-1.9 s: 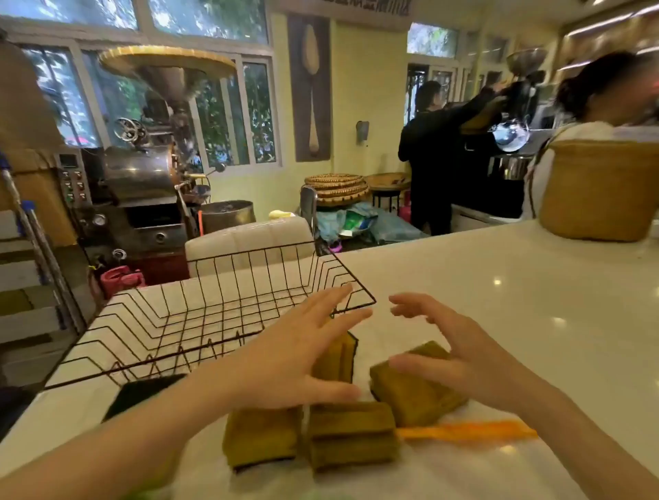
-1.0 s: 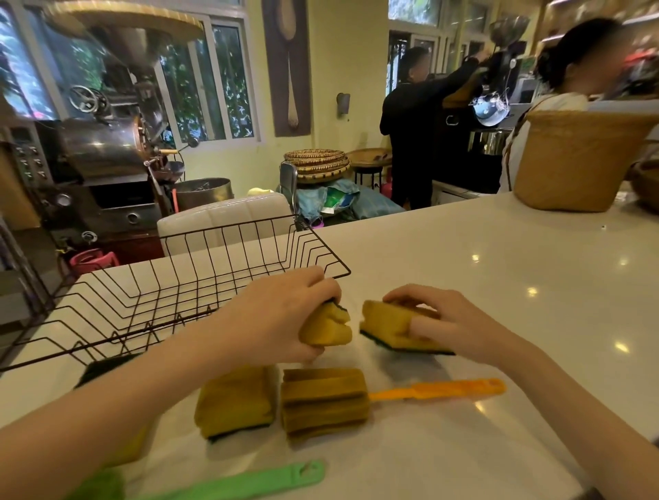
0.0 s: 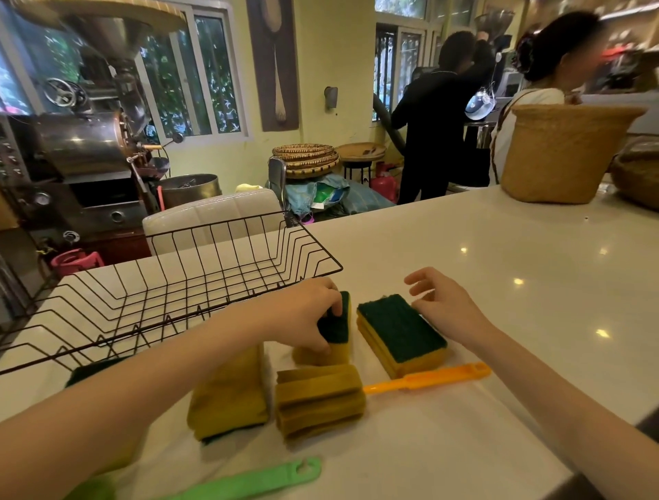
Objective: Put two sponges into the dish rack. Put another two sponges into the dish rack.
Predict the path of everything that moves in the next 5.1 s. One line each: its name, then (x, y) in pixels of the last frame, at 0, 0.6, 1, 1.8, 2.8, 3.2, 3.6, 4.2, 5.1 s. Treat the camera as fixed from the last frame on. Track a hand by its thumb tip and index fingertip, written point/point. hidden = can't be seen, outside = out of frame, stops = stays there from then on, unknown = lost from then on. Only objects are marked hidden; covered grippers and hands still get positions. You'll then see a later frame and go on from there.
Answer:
yellow sponge with green scouring pad: (327, 332) (327, 337) (368, 296) (225, 260) (226, 272) (218, 271) stops
yellow sponge with green scouring pad: (402, 334) (407, 337) (425, 289) (269, 224) (264, 261) stops
yellow sponge with dark green scouring pad: (101, 397) (101, 397) (101, 397) (101, 397) (101, 397) (101, 397) (101, 397) (112, 410) (126, 408)
stained yellow sponge with green scouring pad: (229, 394) (229, 394) (229, 394) (229, 394) (229, 394) (229, 394) (229, 394) (227, 389) (231, 373)
left hand: (337, 346)/(347, 311) (349, 348)/(348, 312) (386, 307)/(379, 266) (237, 269)/(235, 239) (240, 277)/(238, 257) (212, 262)/(221, 219) (157, 351)/(163, 270) (138, 450)/(147, 353) (143, 447)/(156, 354)
right hand: (413, 299)/(401, 280) (413, 366)/(381, 320) (425, 308)/(395, 264) (273, 238)/(252, 203) (263, 271)/(245, 252) (219, 258)/(203, 221) (168, 363)/(139, 306) (200, 450)/(156, 375) (208, 339)/(195, 323)

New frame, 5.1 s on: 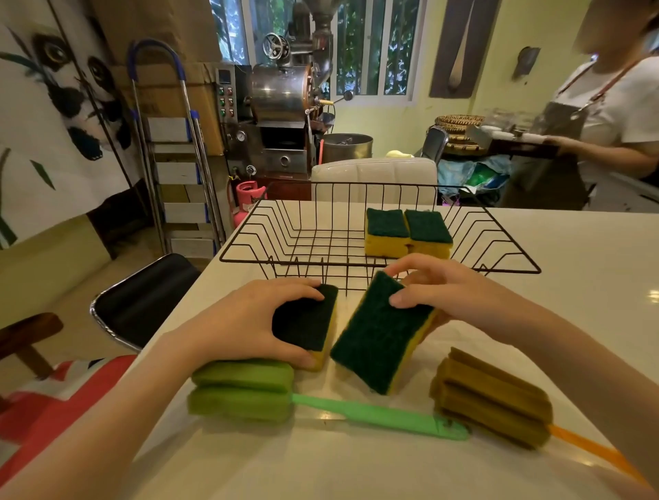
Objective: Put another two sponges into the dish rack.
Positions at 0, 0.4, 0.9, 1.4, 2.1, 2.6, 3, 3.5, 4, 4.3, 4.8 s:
yellow sponge with dark green scouring pad: (305, 325) (308, 327) (306, 326) (310, 328) (309, 205) (309, 229) (305, 235) (304, 234) (305, 233) (305, 231) (307, 228)
stained yellow sponge with green scouring pad: (383, 332) (380, 342) (372, 344) (379, 336) (383, 197) (349, 208) (346, 220) (346, 233) stops
left hand: (319, 364)/(335, 291) (322, 364)/(336, 297) (315, 366)/(336, 303) (319, 350)/(335, 300) (320, 210)/(328, 175) (316, 235)/(328, 200) (314, 237)/(325, 211) (314, 237)/(329, 212) (314, 242)/(328, 219) (318, 242)/(331, 218) (387, 264)/(401, 221)
right hand: (388, 296)/(377, 277) (388, 297)/(381, 284) (351, 366)/(365, 301) (373, 358)/(362, 294) (388, 206)/(367, 159) (350, 217)/(338, 180) (346, 228)/(335, 193) (342, 239)/(332, 209) (341, 244)/(330, 211) (347, 243)/(335, 210) (381, 258)/(372, 198)

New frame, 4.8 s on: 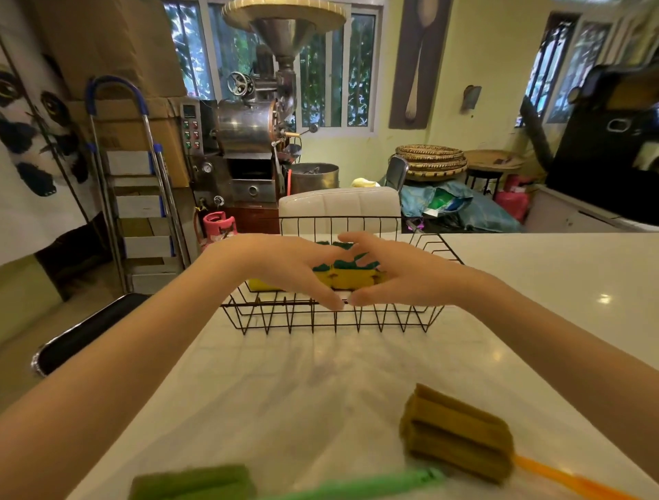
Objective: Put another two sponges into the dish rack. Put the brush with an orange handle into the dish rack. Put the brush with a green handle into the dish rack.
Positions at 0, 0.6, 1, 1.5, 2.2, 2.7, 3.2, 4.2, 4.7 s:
sponge brush with orange handle: (517, 461) (517, 461) (528, 464) (482, 376) (333, 269) (315, 293) (313, 293) (318, 290) (318, 290)
sponge brush with green handle: (299, 495) (299, 495) (299, 495) (299, 495) (299, 495) (299, 495) (299, 495) (299, 495) (283, 498)
left hand: (349, 304)/(362, 258) (476, 489)/(525, 363) (462, 491)/(519, 415) (431, 393)/(468, 333) (300, 279)/(315, 239) (284, 299)/(298, 268) (282, 300)/(292, 269) outside/(277, 383) outside/(280, 454)
right hand: (344, 297)/(333, 237) outside/(490, 367) outside/(553, 482) (527, 411)/(511, 391) (361, 281)/(352, 263) (341, 295)/(336, 288) (334, 297)/(332, 291) outside/(266, 417) (326, 488)/(303, 474)

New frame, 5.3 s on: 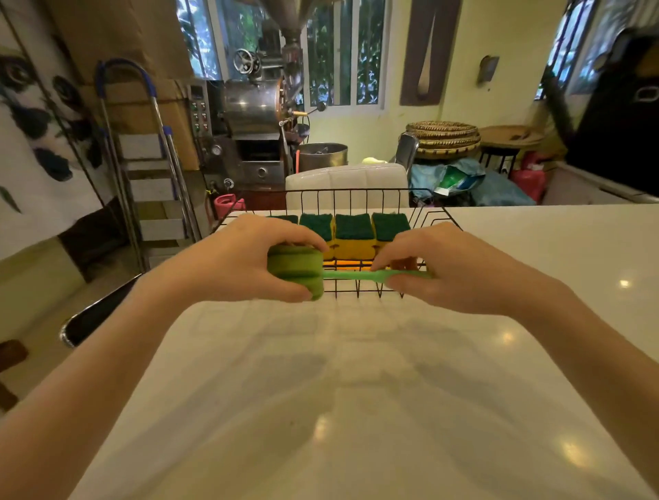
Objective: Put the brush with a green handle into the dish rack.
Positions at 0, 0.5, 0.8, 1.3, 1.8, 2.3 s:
sponge brush with green handle: (345, 275) (413, 179) (417, 198) (373, 209) (355, 247) (354, 270)
left hand: (319, 295)/(340, 247) (374, 216)/(347, 167) (370, 253)/(387, 233) (315, 233)/(331, 218) (303, 251)/(316, 247) (307, 266)/(321, 275)
right hand: (377, 277)/(359, 267) (404, 217)/(402, 202) (389, 226)/(391, 215) (395, 220)/(380, 213) (393, 244)/(389, 229) (393, 266)/(388, 263)

